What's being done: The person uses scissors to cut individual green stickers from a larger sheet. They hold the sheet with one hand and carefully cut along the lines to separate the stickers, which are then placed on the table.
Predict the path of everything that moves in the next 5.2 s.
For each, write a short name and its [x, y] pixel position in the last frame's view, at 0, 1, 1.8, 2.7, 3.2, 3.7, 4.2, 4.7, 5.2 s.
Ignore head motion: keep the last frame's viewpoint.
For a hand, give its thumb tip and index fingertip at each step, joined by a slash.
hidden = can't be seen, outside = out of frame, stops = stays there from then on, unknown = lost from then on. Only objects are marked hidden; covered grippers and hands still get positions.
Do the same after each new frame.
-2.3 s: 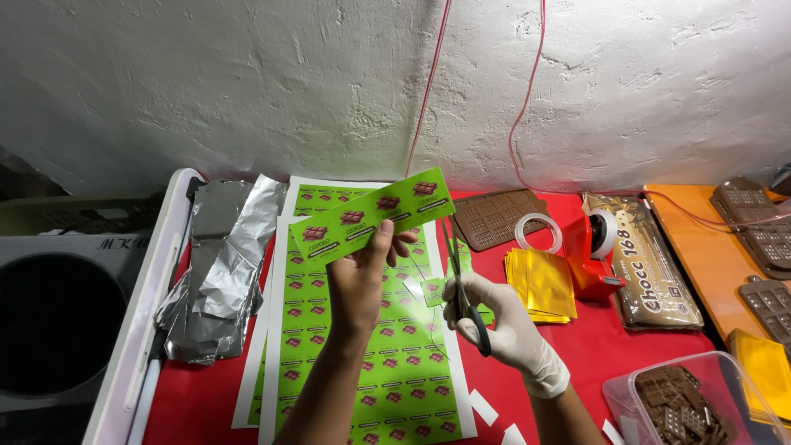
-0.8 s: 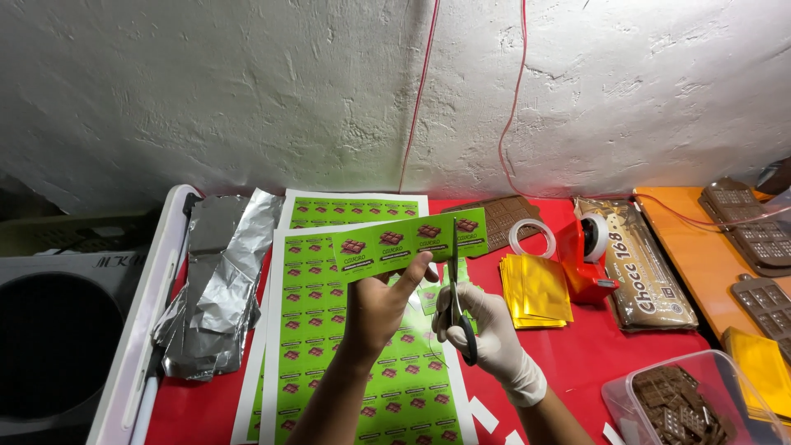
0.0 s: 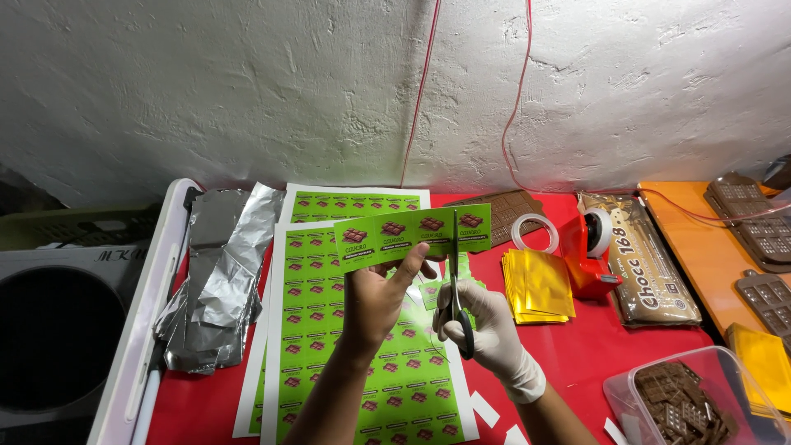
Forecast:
black-handled scissors: [456, 294] [461, 291] [459, 287] [469, 277] [515, 262] [462, 288] [450, 295] [460, 294] [460, 292]
green sticker strip: [414, 235] [420, 239] [420, 239] [405, 239] [450, 258] [404, 213] [428, 226] [442, 236] [442, 235]
left hand: [424, 250]/[431, 275] [429, 253]/[442, 271] [428, 254]/[443, 269] [429, 252]/[442, 265] [457, 269]/[463, 268] [388, 234]/[398, 252] [410, 246]/[421, 264] [421, 250]/[430, 274] [422, 249]/[432, 271]
right hand: [439, 324]/[440, 310] [453, 321]/[443, 304] [442, 317]/[446, 309] [455, 303]/[453, 293] [488, 279]/[486, 271] [434, 318]/[436, 297] [423, 327]/[422, 321] [433, 324]/[430, 315] [435, 324]/[436, 317]

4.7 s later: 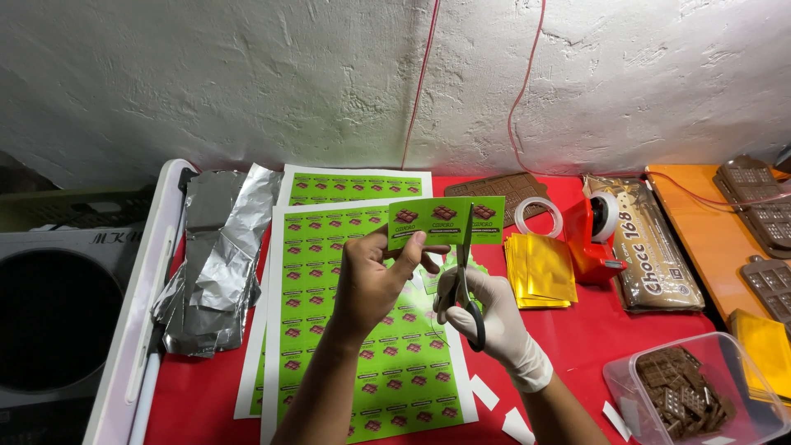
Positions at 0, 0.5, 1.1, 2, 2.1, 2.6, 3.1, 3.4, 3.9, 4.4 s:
black-handled scissors: [463, 281] [464, 279] [464, 278] [460, 276] [461, 276] [466, 275] [466, 274] [466, 274] [470, 269] [512, 251]
green sticker strip: [446, 221] [447, 220] [446, 218] [443, 219] [442, 217] [449, 225] [449, 225] [449, 226] [428, 225] [459, 248]
left hand: [424, 235]/[434, 261] [425, 235]/[435, 257] [426, 233]/[440, 249] [422, 235]/[438, 247] [421, 236]/[438, 248] [426, 240]/[441, 255] [425, 241]/[438, 253] [425, 241]/[438, 255] [425, 241]/[436, 248] [436, 257]/[446, 252]
right hand: [436, 312]/[433, 302] [438, 311]/[438, 304] [434, 306]/[437, 304] [430, 311]/[441, 307] [429, 309]/[439, 308] [441, 314]/[445, 301] [435, 310]/[445, 302] [431, 311]/[446, 305] [439, 301]/[450, 297] [485, 262]/[485, 273]

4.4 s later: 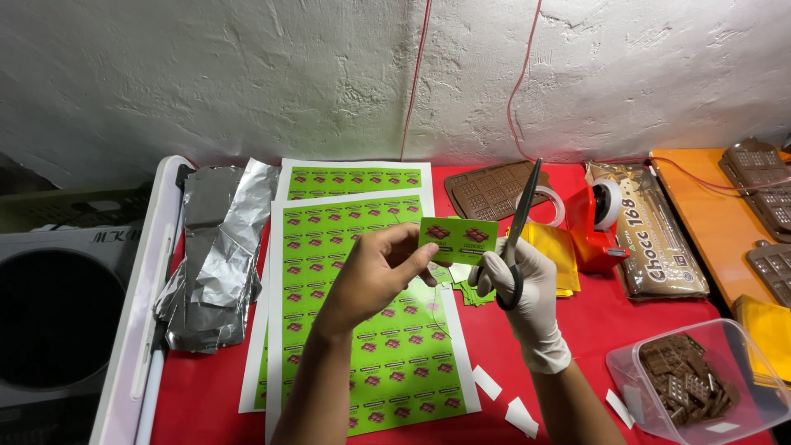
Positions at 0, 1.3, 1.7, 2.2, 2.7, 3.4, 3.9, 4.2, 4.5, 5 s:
black-handled scissors: [512, 242] [451, 275] [450, 275] [450, 275] [450, 274] [450, 273] [459, 270] stops
green sticker strip: [457, 240] [451, 221] [451, 222] [450, 221] [449, 219] [449, 220] [459, 232] stops
left hand: [434, 250]/[443, 245] [429, 232]/[429, 241] [429, 231]/[431, 240] [429, 231]/[431, 240] [428, 230]/[430, 237] [427, 230]/[429, 239] [436, 240]/[433, 253] [439, 244]/[436, 257] stops
right hand: [484, 253]/[484, 265] [420, 309]/[428, 304] [421, 307]/[427, 303] [421, 303]/[425, 302] [419, 314]/[428, 300] [421, 318]/[431, 306] [426, 306]/[432, 302] stops

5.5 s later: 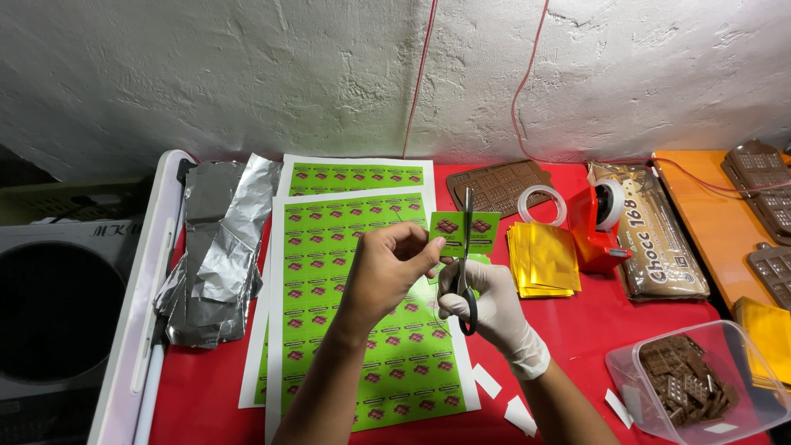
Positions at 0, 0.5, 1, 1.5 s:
black-handled scissors: [465, 265] [473, 255] [436, 328] [440, 343]
green sticker strip: [462, 234] [430, 217] [418, 240] [411, 267]
left hand: [443, 242]/[439, 256] [421, 225]/[423, 234] [413, 244]/[403, 228] [411, 270]/[402, 271]
right hand: [428, 298]/[438, 295] [450, 281]/[458, 258] [457, 354]/[464, 343] [462, 350]/[460, 336]

